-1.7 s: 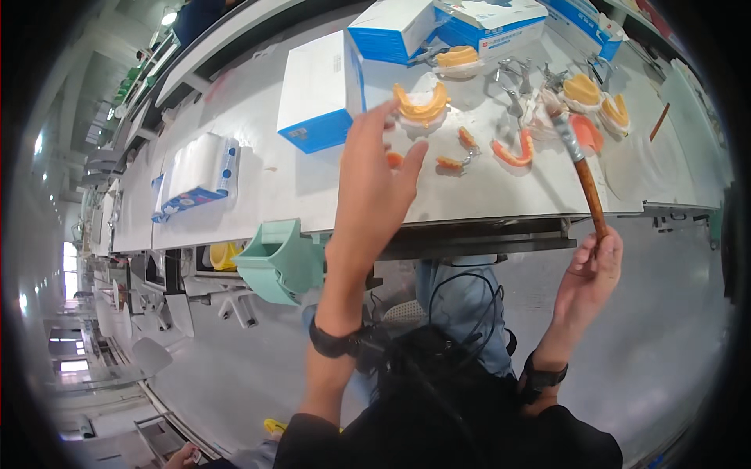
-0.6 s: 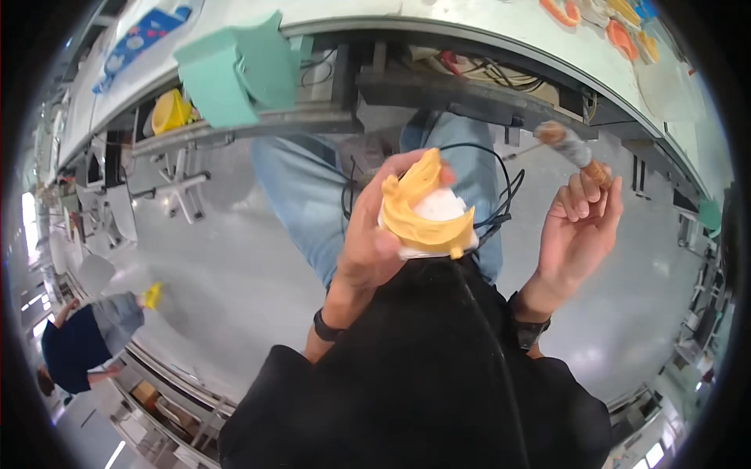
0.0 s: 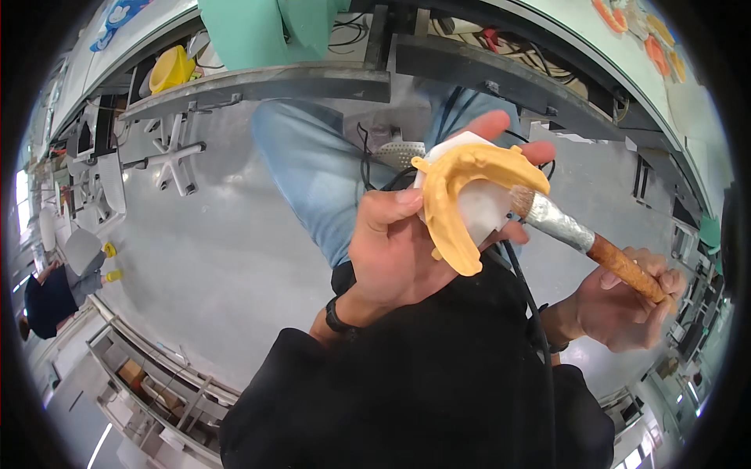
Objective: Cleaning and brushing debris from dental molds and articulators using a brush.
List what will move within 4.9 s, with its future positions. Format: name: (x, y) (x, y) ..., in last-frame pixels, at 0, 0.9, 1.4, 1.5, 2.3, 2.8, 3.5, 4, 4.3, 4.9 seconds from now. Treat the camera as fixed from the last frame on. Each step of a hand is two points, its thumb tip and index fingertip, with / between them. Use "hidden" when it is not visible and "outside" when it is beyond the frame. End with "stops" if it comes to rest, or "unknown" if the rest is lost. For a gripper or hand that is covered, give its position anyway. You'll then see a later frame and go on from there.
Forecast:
wooden-handled brush with foil wrap: (593, 245) (542, 231) (537, 246) (533, 246) (547, 274) (537, 247) (519, 240) (542, 234) (518, 249) (524, 258)
yellow U-shaped dental mold on white base: (475, 199) (460, 215) (462, 197) (453, 192) (438, 171) (453, 206) (452, 189) (433, 173) (418, 172) (431, 179)
left hand: (415, 182)/(507, 117) (391, 156)/(473, 121) (398, 155)/(463, 105) (393, 156)/(452, 101) (439, 277)/(417, 89) (369, 164)/(465, 102) (382, 152)/(452, 102) (426, 241)/(404, 86) (409, 253)/(395, 91) (398, 273)/(426, 94)
right hand: (664, 318)/(671, 279) (625, 341)/(646, 300) (620, 347)/(647, 297) (617, 342)/(647, 290) (634, 348)/(662, 302) (618, 355)/(643, 306) (612, 350)/(640, 290) (623, 346)/(644, 303) (633, 343)/(637, 300) (642, 337)/(655, 280)

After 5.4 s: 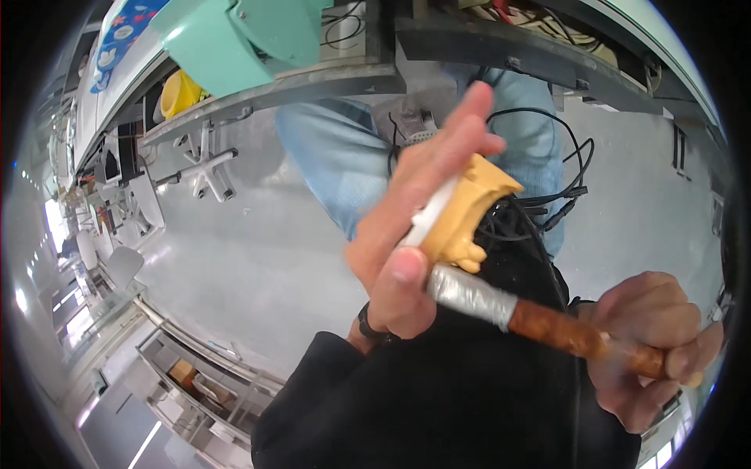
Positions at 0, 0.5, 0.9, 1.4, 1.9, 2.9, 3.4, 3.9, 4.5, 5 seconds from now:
wooden-handled brush with foil wrap: (516, 315) (535, 270) (571, 223) (575, 230) (570, 236) (518, 230) (509, 265) (511, 294) (511, 301) (532, 310)
yellow U-shaped dental mold on white base: (460, 215) (430, 195) (447, 203) (440, 207) (453, 207) (457, 202) (464, 216) (427, 231) (403, 239) (398, 238)
left hand: (390, 259)/(462, 114) (368, 265)/(405, 87) (371, 214)/(405, 86) (346, 229)/(391, 85) (357, 229)/(407, 77) (368, 135)/(476, 121) (409, 139)/(508, 158) (360, 165)/(475, 171) (305, 199)/(439, 174) (303, 230)/(412, 158)
right hand: (650, 403)/(678, 355) (649, 400)/(675, 354) (659, 382)/(690, 326) (654, 383)/(682, 340) (653, 387)/(673, 349) (651, 364)/(682, 303) (613, 414)/(653, 352) (632, 379)/(660, 325) (635, 383)/(663, 324) (654, 388)/(678, 332)

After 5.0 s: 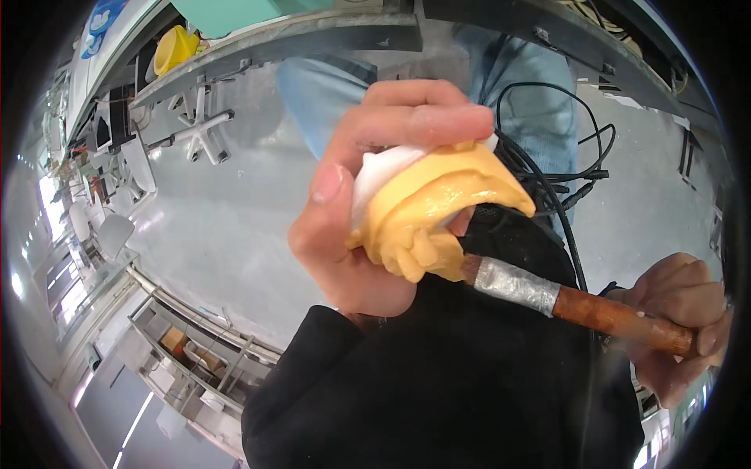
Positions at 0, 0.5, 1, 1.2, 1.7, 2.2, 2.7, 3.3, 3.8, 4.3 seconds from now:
wooden-handled brush with foil wrap: (557, 300) (531, 270) (564, 244) (570, 244) (600, 258) (564, 251) (581, 237) (581, 233) (603, 244) (589, 217)
yellow U-shaped dental mold on white base: (428, 205) (383, 182) (390, 177) (393, 211) (427, 286) (449, 148) (456, 154) (437, 162) (421, 162) (383, 151)
left hand: (304, 189)/(450, 108) (275, 188)/(377, 71) (245, 190)/(365, 42) (260, 246)/(340, 45) (264, 361)/(308, 64) (369, 112)/(449, 59) (379, 102)/(470, 70) (348, 121)/(436, 65) (325, 136)/(399, 63) (289, 149)/(342, 59)
right hand: (669, 395)/(698, 341) (671, 368)/(696, 314) (702, 321)/(715, 266) unknown

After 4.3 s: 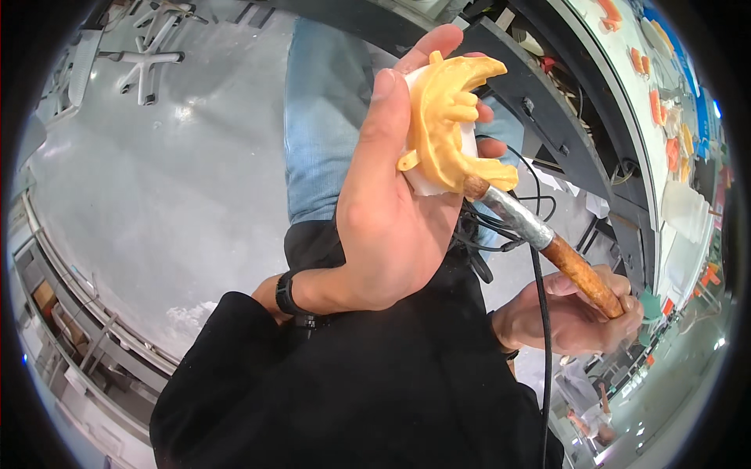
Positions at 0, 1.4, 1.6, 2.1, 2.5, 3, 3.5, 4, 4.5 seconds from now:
wooden-handled brush with foil wrap: (548, 244) (557, 272) (557, 268) (559, 269) (562, 279) (527, 263) (623, 223) (605, 198) (602, 211)
yellow U-shaped dental mold on white base: (449, 127) (476, 132) (494, 141) (489, 142) (505, 141) (472, 128) (643, 69) (618, 7) (623, 20)
left hand: (375, 71)/(449, 40) (436, 123)/(459, 40) (475, 122)/(480, 45) (468, 138)/(471, 43) (502, 208)/(468, 19) (468, 147)/(432, 35) (636, 24)/(658, 57) unknown
right hand: (594, 284)/(620, 301) (593, 337)/(640, 339) (620, 385)/(618, 343) (596, 373)/(596, 355) (632, 315)/(631, 339) (607, 365)/(627, 346) (636, 275)/(633, 259) (626, 239)/(620, 231) (619, 245)/(614, 235)

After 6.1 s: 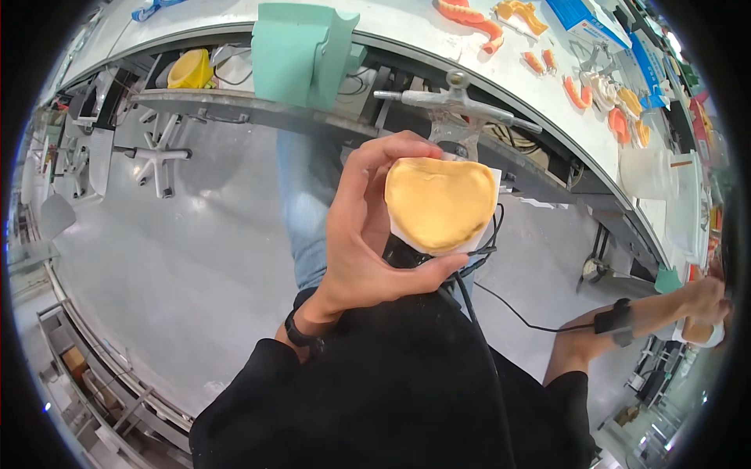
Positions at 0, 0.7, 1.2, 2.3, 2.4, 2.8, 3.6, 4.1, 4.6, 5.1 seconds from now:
wooden-handled brush with foil wrap: hidden (562, 276) (525, 299) (460, 284) (478, 290) (481, 290) (453, 299) (450, 318) (455, 315) (451, 323)
yellow dental mold on metal articulator: (441, 202) (403, 225) (399, 243) (382, 225) (380, 220) (383, 232) (372, 240) (346, 251) (341, 244) (351, 230)
left hand: (459, 263)/(427, 148) (345, 230)/(414, 172) (364, 278)/(408, 174) (349, 257)/(366, 159) (284, 241)/(373, 159) (301, 222)/(392, 172) (300, 230)/(386, 175) (274, 276)/(335, 174) (254, 270)/(321, 175) (281, 225)/(356, 170)

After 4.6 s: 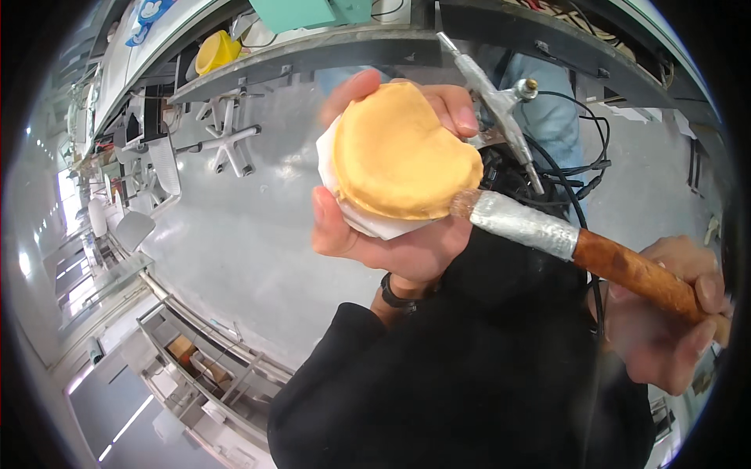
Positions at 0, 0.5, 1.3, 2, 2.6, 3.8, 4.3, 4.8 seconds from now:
wooden-handled brush with foil wrap: (577, 246) (573, 260) (533, 222) (515, 235) (550, 216) (537, 214) (555, 210) (576, 210)
yellow dental mold on metal articulator: (401, 157) (416, 138) (403, 160) (419, 141) (408, 152) (420, 137) (420, 137) (440, 160)
left hand: (293, 218)/(342, 70) (324, 155)/(394, 54) (301, 159)/(386, 65) (331, 136)/(404, 70) (317, 151)/(386, 68) (352, 116)/(398, 71) (353, 110)/(403, 73) (350, 128)/(413, 81)
right hand: (683, 356)/(706, 281) (658, 409)/(690, 320) (635, 367)/(668, 293) (614, 382)/(661, 312) (661, 338)/(675, 280) (643, 343)/(668, 290) (635, 352)/(668, 289) (659, 360)/(685, 308)

